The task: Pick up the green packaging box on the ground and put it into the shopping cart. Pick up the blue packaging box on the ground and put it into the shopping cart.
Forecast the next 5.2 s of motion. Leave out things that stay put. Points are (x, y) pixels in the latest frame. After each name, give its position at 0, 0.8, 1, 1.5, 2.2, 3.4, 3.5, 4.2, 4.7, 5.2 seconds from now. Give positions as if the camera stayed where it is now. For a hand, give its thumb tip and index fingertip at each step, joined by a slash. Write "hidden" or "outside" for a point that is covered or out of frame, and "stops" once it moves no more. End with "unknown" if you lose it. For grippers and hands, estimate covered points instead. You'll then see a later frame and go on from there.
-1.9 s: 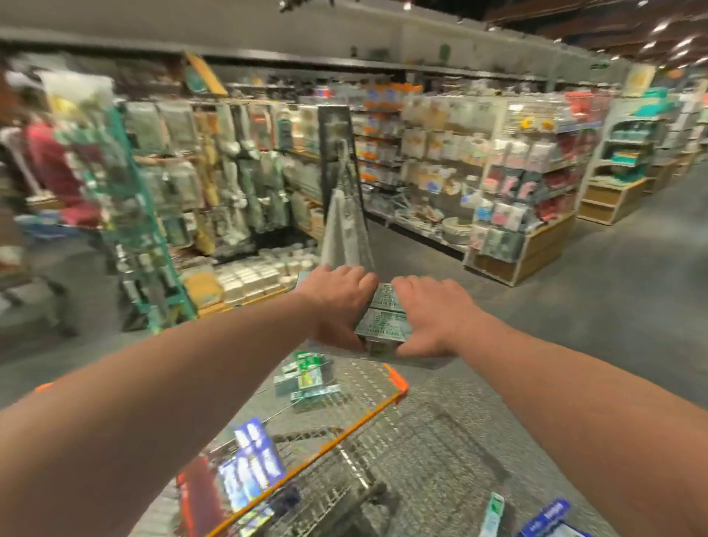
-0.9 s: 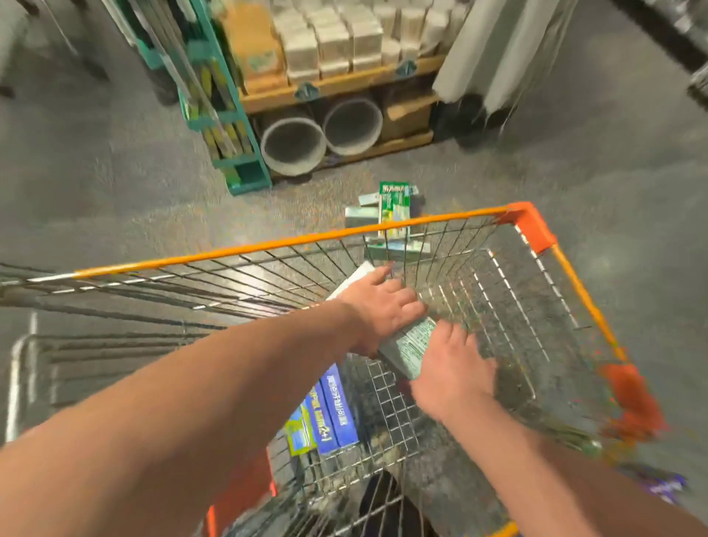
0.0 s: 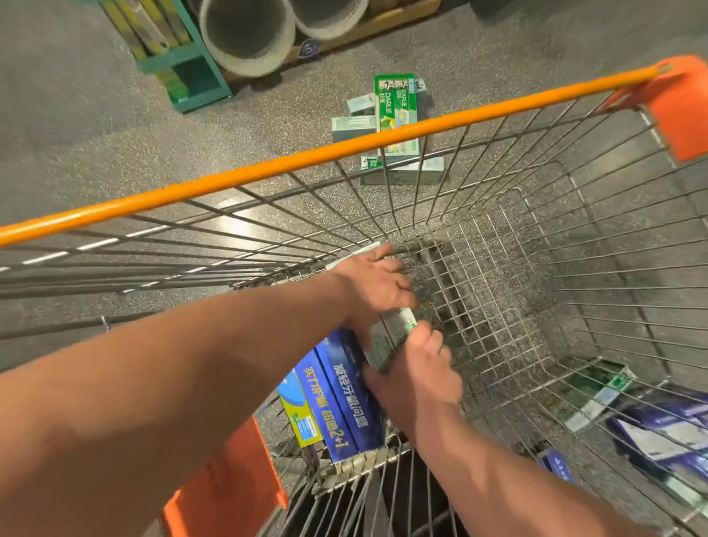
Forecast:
pair of pale green toothpaste boxes: (389, 330) (388, 353) stops
pair of blue toothpaste boxes: (653, 434) (653, 434) (653, 434) (653, 434) (653, 434) (672, 432) (671, 430) (677, 420) (665, 422) outside
left hand: (373, 356)/(416, 300) (494, 412)/(500, 321) outside unknown
right hand: (361, 362)/(417, 331) (578, 448)/(603, 373) outside unknown

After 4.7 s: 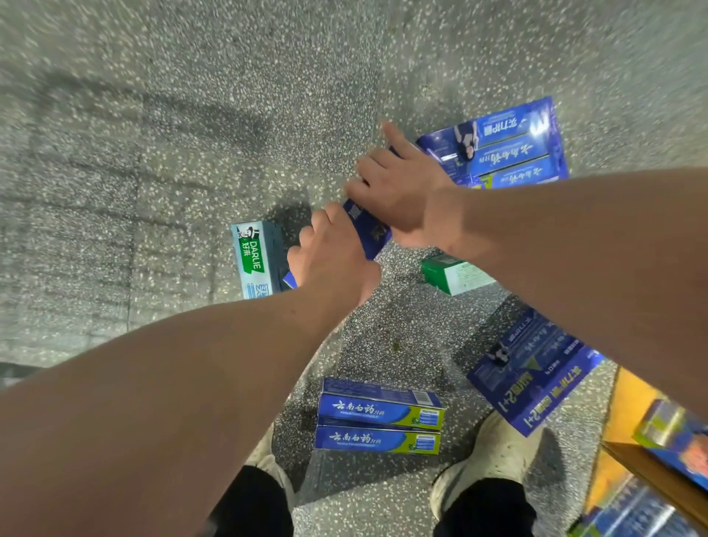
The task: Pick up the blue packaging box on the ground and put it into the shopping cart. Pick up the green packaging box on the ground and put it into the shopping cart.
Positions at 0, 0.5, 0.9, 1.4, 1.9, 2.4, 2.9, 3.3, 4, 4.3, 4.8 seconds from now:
pair of blue toothpaste boxes: (363, 224) hidden hidden hidden hidden hidden outside outside outside stops

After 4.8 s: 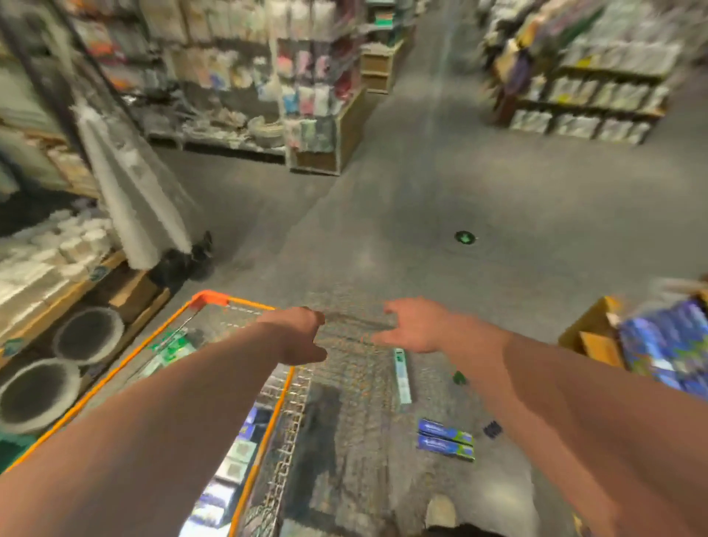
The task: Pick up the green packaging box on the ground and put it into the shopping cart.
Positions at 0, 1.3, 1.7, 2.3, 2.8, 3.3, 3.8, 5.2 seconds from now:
pale green toothpaste box: (482, 361) (482, 361) (482, 361) (488, 361) (477, 368) (426, 376) (413, 382) (425, 354)
pale green Darlie toothpaste box: (402, 375) (402, 375) (402, 375) (402, 375) (402, 375) (402, 375) (402, 375) (416, 346)
left hand: (327, 353)/(322, 323) (512, 312)/(494, 303) (478, 307)/(467, 305) (486, 370)/(475, 357) (469, 373)/(466, 367) (429, 383)/(417, 378) (413, 392)/(403, 386) (423, 364)/(405, 347)
right hand: (371, 338)/(386, 314) (546, 317)/(544, 308) (496, 305)/(494, 302) (500, 363)/(493, 355) (490, 363)/(480, 361) (431, 363)/(423, 365) (417, 368)/(409, 370) (433, 342)/(418, 340)

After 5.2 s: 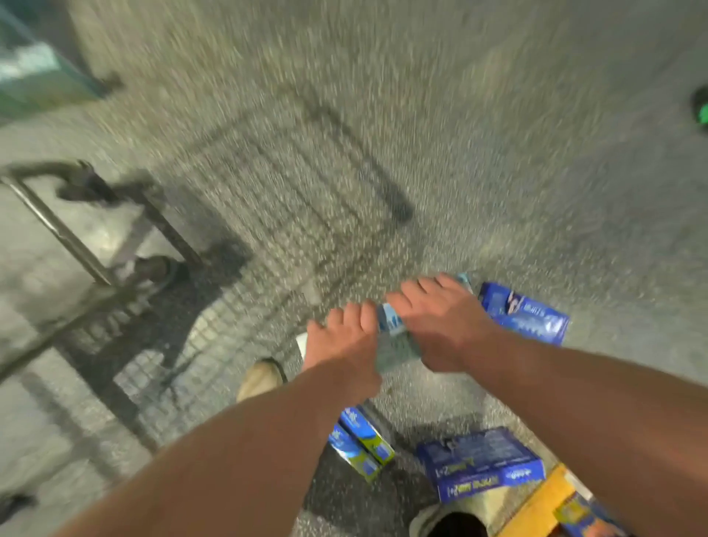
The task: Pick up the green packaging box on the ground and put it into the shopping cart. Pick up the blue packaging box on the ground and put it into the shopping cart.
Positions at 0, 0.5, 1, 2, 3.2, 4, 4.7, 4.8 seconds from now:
pale green toothpaste box: (395, 347) hidden hidden hidden outside hidden hidden hidden
pale green Darlie toothpaste box: (391, 319) hidden hidden hidden outside hidden hidden hidden

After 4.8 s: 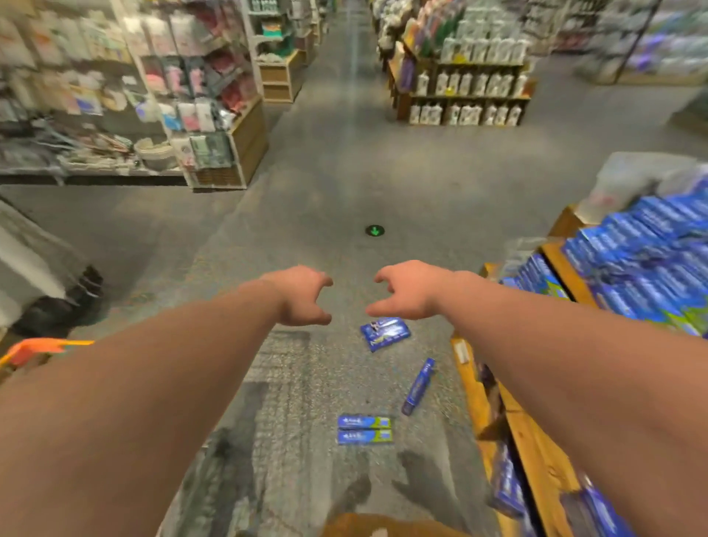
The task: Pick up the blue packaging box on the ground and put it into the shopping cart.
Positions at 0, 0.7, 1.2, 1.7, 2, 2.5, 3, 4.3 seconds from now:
blue toothpaste multipack box: (418, 385) (418, 385) (418, 385) (418, 385) (418, 385) (417, 384) (403, 346) (392, 331)
left hand: (330, 314)/(327, 278) (379, 295)/(376, 274) (405, 283)/(396, 278) (417, 301)/(406, 300) (418, 328)/(411, 327) (412, 356)/(404, 353) (409, 339)/(396, 340) (388, 329)/(375, 323)
right hand: (364, 309)/(377, 277) (420, 296)/(425, 286) (432, 280)/(430, 272) (432, 303)/(429, 300) (422, 328)/(418, 326) (428, 368)/(416, 368) (413, 341)/(410, 342) (393, 322)/(391, 317)

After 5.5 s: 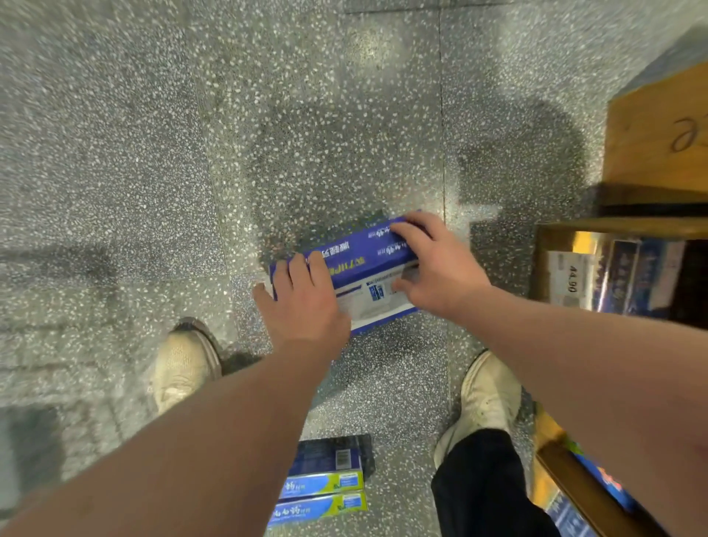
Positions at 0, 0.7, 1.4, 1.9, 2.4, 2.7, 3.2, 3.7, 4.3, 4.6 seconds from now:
blue toothpaste multipack box: (365, 282) (375, 350) (380, 450) hidden hidden hidden hidden hidden hidden hidden
blue toothpaste multipack box: (352, 246) (369, 323) (373, 360) hidden hidden hidden hidden hidden hidden hidden
left hand: (346, 307)/(312, 250) (361, 362)/(347, 318) (327, 436)/(327, 346) unknown
right hand: (395, 286)/(394, 225) (408, 349)/(386, 295) (442, 442)/(424, 351) unknown

